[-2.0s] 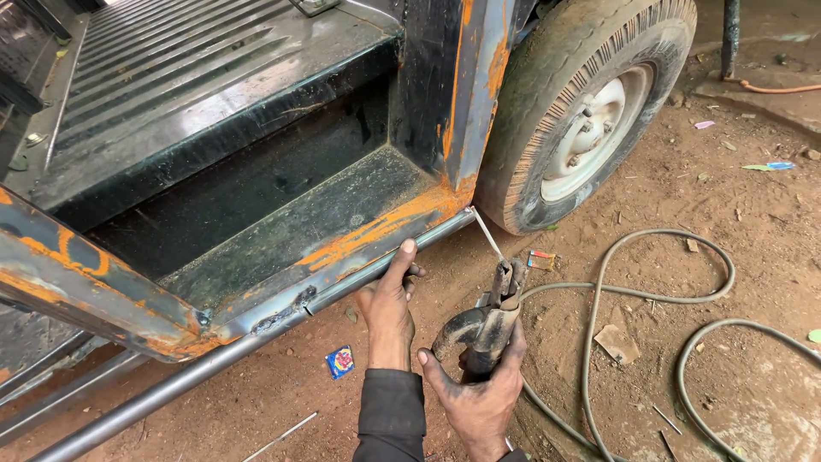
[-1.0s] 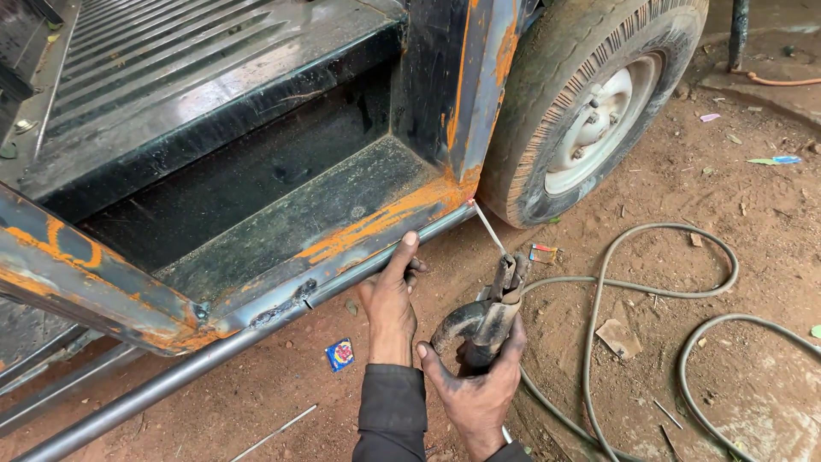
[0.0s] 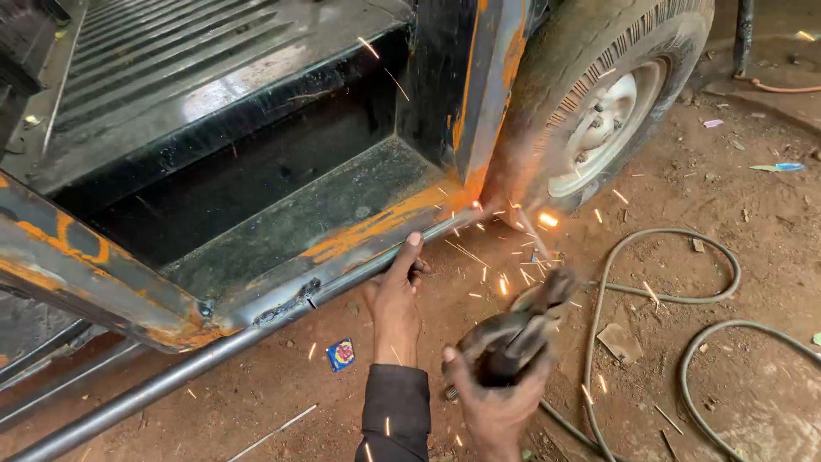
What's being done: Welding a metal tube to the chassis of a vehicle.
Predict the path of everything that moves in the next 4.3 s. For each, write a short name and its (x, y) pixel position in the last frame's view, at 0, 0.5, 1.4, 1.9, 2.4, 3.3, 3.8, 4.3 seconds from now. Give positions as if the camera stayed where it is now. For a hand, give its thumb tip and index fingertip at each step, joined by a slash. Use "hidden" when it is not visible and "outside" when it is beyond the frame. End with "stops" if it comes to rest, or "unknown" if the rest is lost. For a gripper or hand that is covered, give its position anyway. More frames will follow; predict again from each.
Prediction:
welding electrode holder: (526, 334) (502, 321) (501, 322) (504, 320) (502, 321) (502, 318) (506, 318) (577, 351)
left hand: (415, 238)/(404, 239) (417, 239)/(409, 243) (417, 238)/(413, 253) (417, 240)/(410, 242) stops
right hand: (454, 351)/(545, 332) (428, 345)/(520, 309) (429, 341)/(499, 302) (429, 346)/(518, 312) (428, 343)/(513, 306) (428, 345)/(515, 307) (430, 344)/(510, 308) (495, 355)/(592, 344)

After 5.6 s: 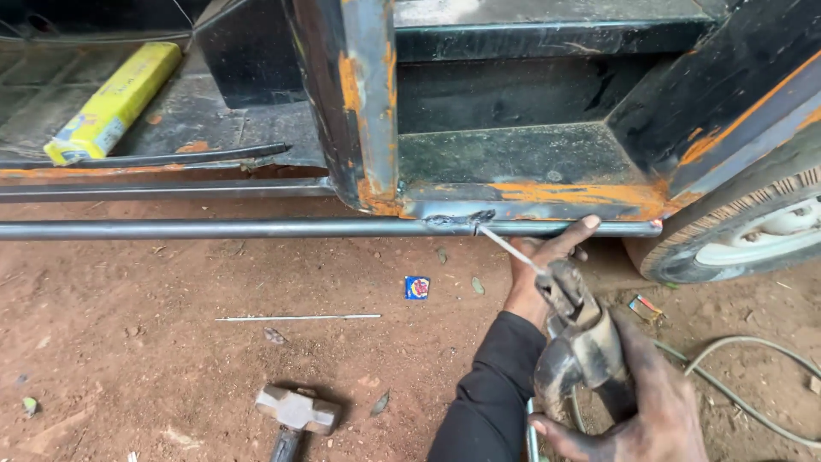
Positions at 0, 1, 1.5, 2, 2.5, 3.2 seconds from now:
welding electrode holder: (593, 344) (572, 347) (569, 352) (562, 331) (560, 329) hidden
left hand: (594, 223)/(577, 224) (611, 222)/(593, 212) (604, 219)/(591, 210) (608, 224)/(596, 222) (606, 223)/(595, 221) (602, 244)/(607, 225)
right hand: (544, 417)/(624, 313) (563, 388)/(602, 318) (570, 394)/(593, 320) (553, 383)/(574, 301) (550, 379)/(576, 304) (545, 378)/(576, 303)

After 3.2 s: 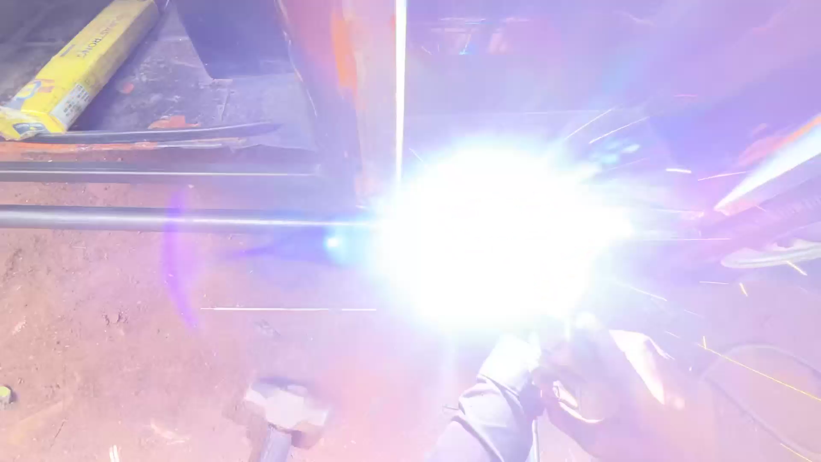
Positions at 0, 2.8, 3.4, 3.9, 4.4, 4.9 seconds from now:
welding electrode holder: hidden (670, 461) outside outside outside outside
long thin welding rod: (290, 309) (290, 309) (290, 309) (291, 289) (294, 255) (300, 182)
left hand: (614, 251)/(619, 230) (289, 317)/(290, 303) (306, 313)/(316, 289) unknown
right hand: (549, 398)/(588, 320) outside outside unknown

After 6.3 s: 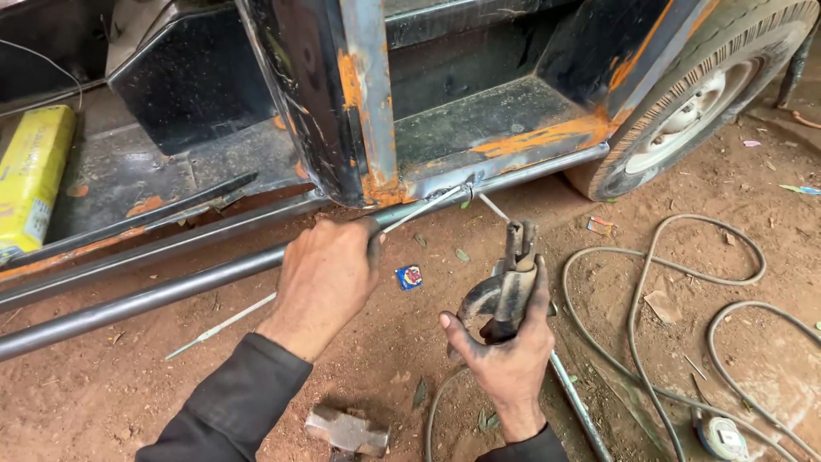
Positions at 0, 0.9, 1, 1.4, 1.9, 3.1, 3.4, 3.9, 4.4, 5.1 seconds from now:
welding electrode holder: (511, 289) (512, 288) (508, 297) (520, 292) (520, 291) (529, 295) (519, 291) (516, 290) (517, 287) (518, 295)
long thin welding rod: (314, 273) (323, 276) (322, 276) (324, 275) (320, 278) (326, 277) (329, 276) (337, 278) stops
right hand: (447, 317)/(543, 261) (452, 313)/(538, 256) (455, 315)/(541, 265) (457, 319)/(543, 267) (457, 320)/(541, 271) (462, 315)/(518, 286) (458, 318)/(544, 271) (456, 318)/(536, 271) (456, 316)/(538, 266) (457, 321)/(543, 277)

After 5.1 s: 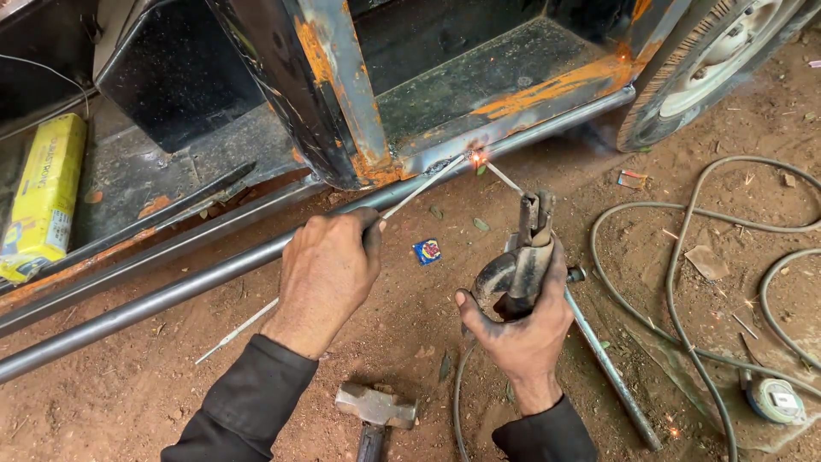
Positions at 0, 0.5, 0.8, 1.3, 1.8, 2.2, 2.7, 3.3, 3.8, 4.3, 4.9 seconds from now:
left hand: (378, 228)/(375, 221) (378, 225)/(375, 225) (379, 227)/(375, 221) (379, 225)/(373, 222) (380, 237)/(374, 239) (386, 235)/(379, 239) (386, 236)/(379, 237) (381, 238)/(377, 240) (382, 238)/(377, 235) (380, 238)/(377, 237) (377, 247)/(375, 243)
right hand: (463, 292)/(555, 238) (464, 293)/(555, 239) (461, 290)/(555, 236) (463, 293)/(547, 234) (465, 292)/(557, 241) (457, 292)/(542, 235) (459, 293)/(552, 241) (464, 294)/(556, 242) (455, 294)/(533, 246) (456, 292)/(547, 240) (456, 292)/(533, 245)

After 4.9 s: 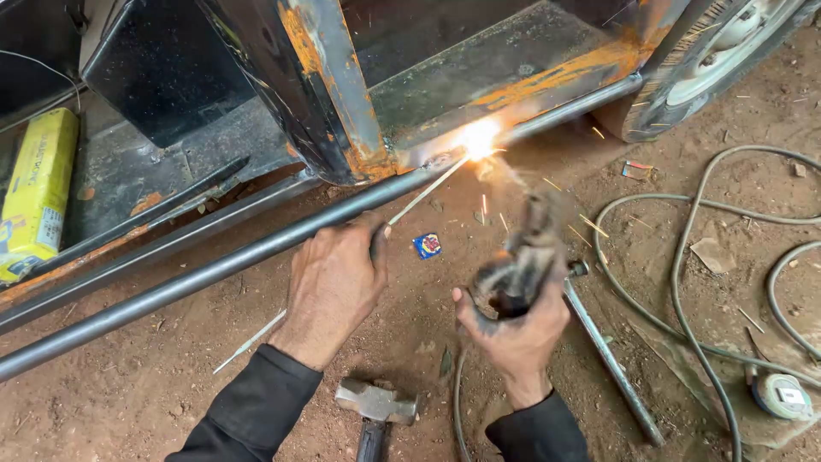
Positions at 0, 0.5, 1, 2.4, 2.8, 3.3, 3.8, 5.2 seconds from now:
welding electrode holder: (527, 261) (519, 256) (537, 262) (532, 258) (545, 281) (537, 260) (529, 250) (524, 249)
left hand: (376, 247)/(374, 241) (381, 239)/(378, 234) (382, 238)/(378, 235) (377, 238)/(374, 237) (371, 238)/(369, 231) (369, 229)/(365, 222) (372, 229)/(369, 223) (376, 229)/(369, 222)
right hand: (458, 291)/(538, 243) (457, 291)/(547, 236) (466, 291)/(561, 246) (464, 290)/(555, 238) (555, 279)/(543, 255) (473, 285)/(565, 230) (463, 285)/(554, 227) (460, 286)/(548, 228)

